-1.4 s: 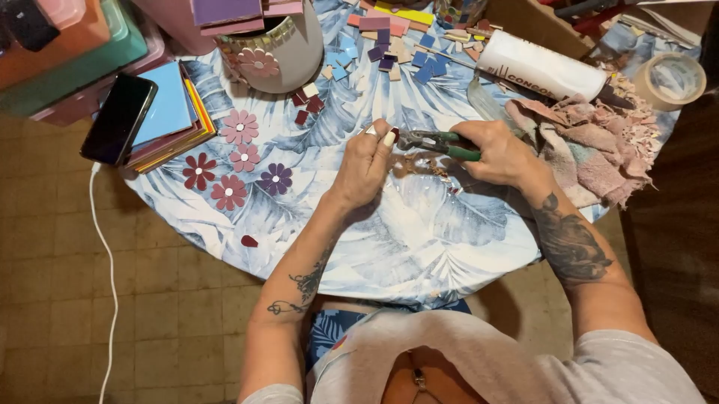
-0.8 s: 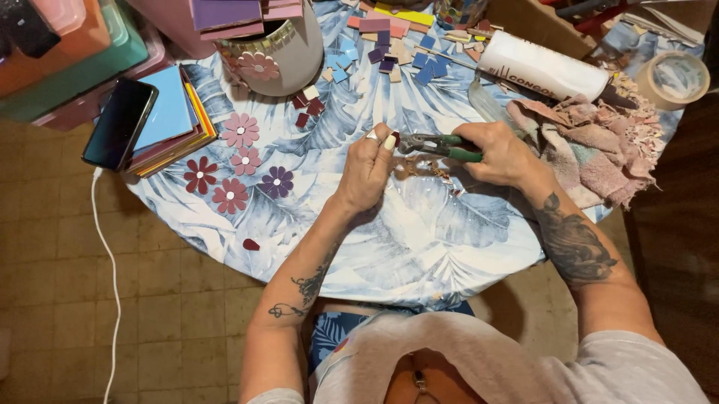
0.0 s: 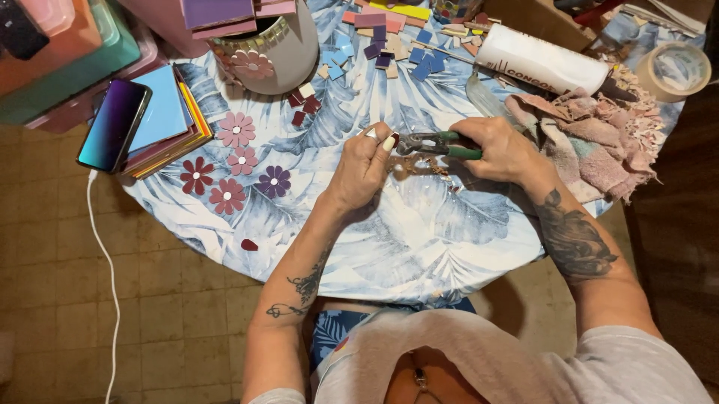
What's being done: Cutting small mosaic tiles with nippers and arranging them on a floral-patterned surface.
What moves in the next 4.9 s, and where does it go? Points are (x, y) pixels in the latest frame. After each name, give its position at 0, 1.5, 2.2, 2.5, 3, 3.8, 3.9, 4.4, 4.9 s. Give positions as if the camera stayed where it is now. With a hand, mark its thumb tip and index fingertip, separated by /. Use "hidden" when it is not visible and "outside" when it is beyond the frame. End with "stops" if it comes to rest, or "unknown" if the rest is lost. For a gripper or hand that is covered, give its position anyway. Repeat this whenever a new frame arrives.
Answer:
small dark red tile piece: (394, 138) (394, 143) (394, 144) (395, 144) (393, 143) (387, 129) stops
right hand: (456, 153)/(449, 138) (454, 154)/(451, 144) (456, 154)/(447, 137) (454, 153)/(449, 139) (457, 153)/(451, 142) (451, 151)/(443, 135) (451, 150)/(445, 136) (443, 152)/(438, 137) (440, 152)/(442, 144)

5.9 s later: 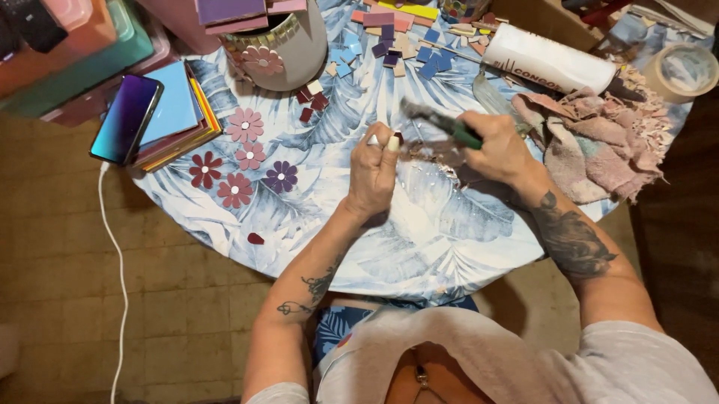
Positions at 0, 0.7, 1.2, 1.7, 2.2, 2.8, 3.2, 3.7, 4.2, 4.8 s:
green-handled tile nippers: (443, 122) (472, 93) (469, 98) (465, 102) (468, 100) (466, 107) (452, 110) (448, 111) (442, 121) (440, 120)
small dark red tile piece: (398, 138) (393, 126) (394, 127) (389, 119) (328, 162) (256, 212) (209, 244) (210, 244) (221, 260) (224, 261)
left hand: (392, 138)/(397, 157) (393, 142)/(392, 111) (392, 145)/(394, 113) (378, 129)/(387, 113) (380, 126)/(376, 115) (213, 240)/(217, 243) (187, 250)/(195, 238) (212, 249)/(213, 242) (225, 270)/(207, 257) (231, 266)/(215, 264)
right hand: (458, 145)/(456, 137) (464, 117)/(467, 123) (460, 114)/(463, 123) (462, 128)/(460, 122) (457, 122)/(464, 119) (456, 133)/(457, 126) (442, 142)/(442, 137) (437, 137)/(440, 131) (430, 142)/(430, 139) (430, 142)/(431, 140)

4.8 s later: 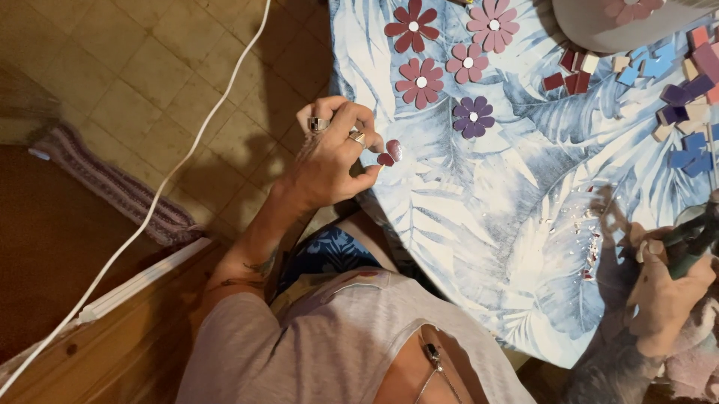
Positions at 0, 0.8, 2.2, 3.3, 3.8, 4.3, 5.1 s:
green-handled tile nippers: (693, 238) (692, 236) outside (650, 222) (643, 221) (638, 228) (639, 232)
small dark red tile piece: (385, 159) (387, 160) hidden (436, 193) stops
dark red petal-shaped tile piece: (394, 149) (394, 149) hidden (669, 189) (678, 199) (648, 198) (650, 209)
left hand: (378, 166)/(372, 151) (380, 166)/(378, 154) (434, 161)/(406, 144) (701, 197)/(687, 200) (711, 209)/(698, 211) (679, 213)/(647, 217) (681, 225)/(648, 232)
right hand: (653, 240)/(652, 237) (650, 240)/(665, 235) (687, 268)/(681, 253) (638, 252)/(672, 227) (638, 248)/(653, 229) (637, 255)/(652, 233) (641, 257)/(646, 246)

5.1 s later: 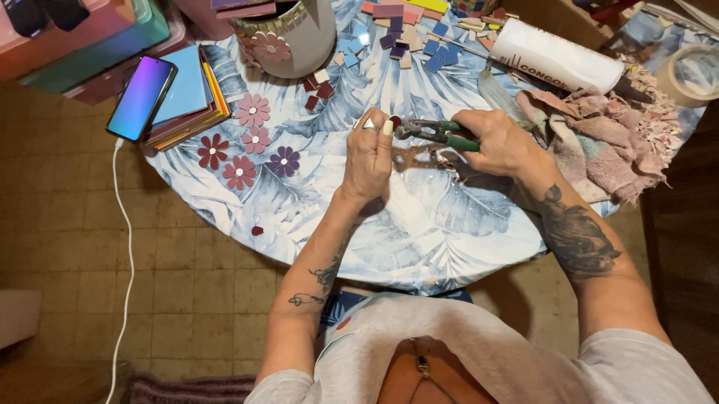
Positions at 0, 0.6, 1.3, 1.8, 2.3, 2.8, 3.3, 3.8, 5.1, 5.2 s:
dark red petal-shaped tile piece: (395, 121) (393, 126) (393, 129) (394, 134) (396, 131) (398, 131) (398, 131) (392, 139) stops
left hand: (385, 123)/(391, 139) (385, 126)/(387, 143) (385, 127)/(390, 142) (385, 131)/(389, 143) (387, 130)/(388, 141) (389, 130)/(393, 145) (388, 130)/(393, 146) (384, 135)/(383, 150) stops
right hand: (455, 143)/(454, 133) (453, 144)/(448, 123) (451, 146)/(452, 136) (463, 152)/(449, 125) (456, 148)/(451, 132) (457, 146)/(452, 131) (458, 143)/(466, 140) (461, 156)/(447, 127) (457, 152)/(448, 135) (456, 153)/(446, 133)

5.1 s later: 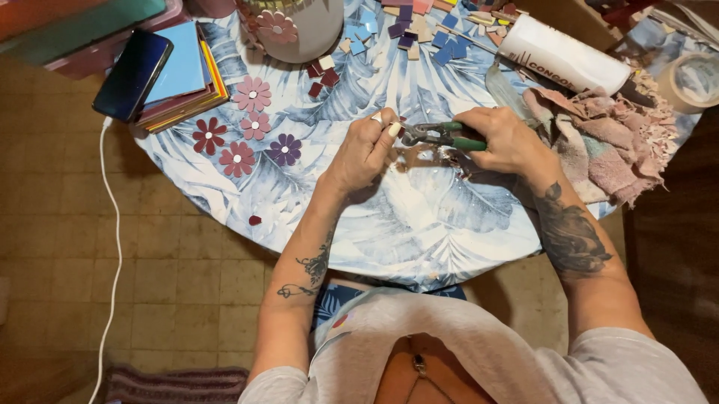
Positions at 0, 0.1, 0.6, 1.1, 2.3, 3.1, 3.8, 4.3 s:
dark red petal-shaped tile piece: (401, 128) (400, 130) (401, 127) (400, 127) (399, 137) (400, 145) (401, 133) (400, 136)

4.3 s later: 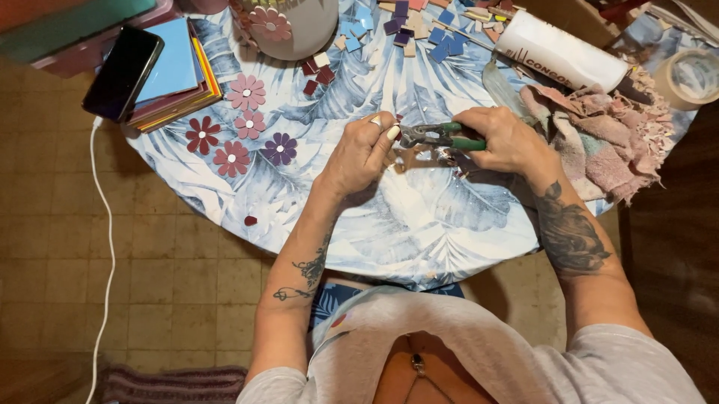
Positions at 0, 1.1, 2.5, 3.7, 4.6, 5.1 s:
green-handled tile nippers: (442, 136) (440, 136) (500, 63) (486, 64) (468, 92) (471, 90)
dark red petal-shaped tile piece: (398, 135) (396, 135) hidden hidden (239, 212) (238, 211)
left hand: (393, 127)/(388, 144) (390, 129)/(390, 144) (392, 118)/(395, 110) (378, 139)/(388, 132) (258, 215)/(225, 201) (243, 225)/(229, 216)
right hand: (461, 146)/(455, 130) (456, 142)/(457, 134) (480, 94)/(477, 100) (470, 99)/(470, 98) (454, 112)/(447, 106) (458, 111)/(457, 104)

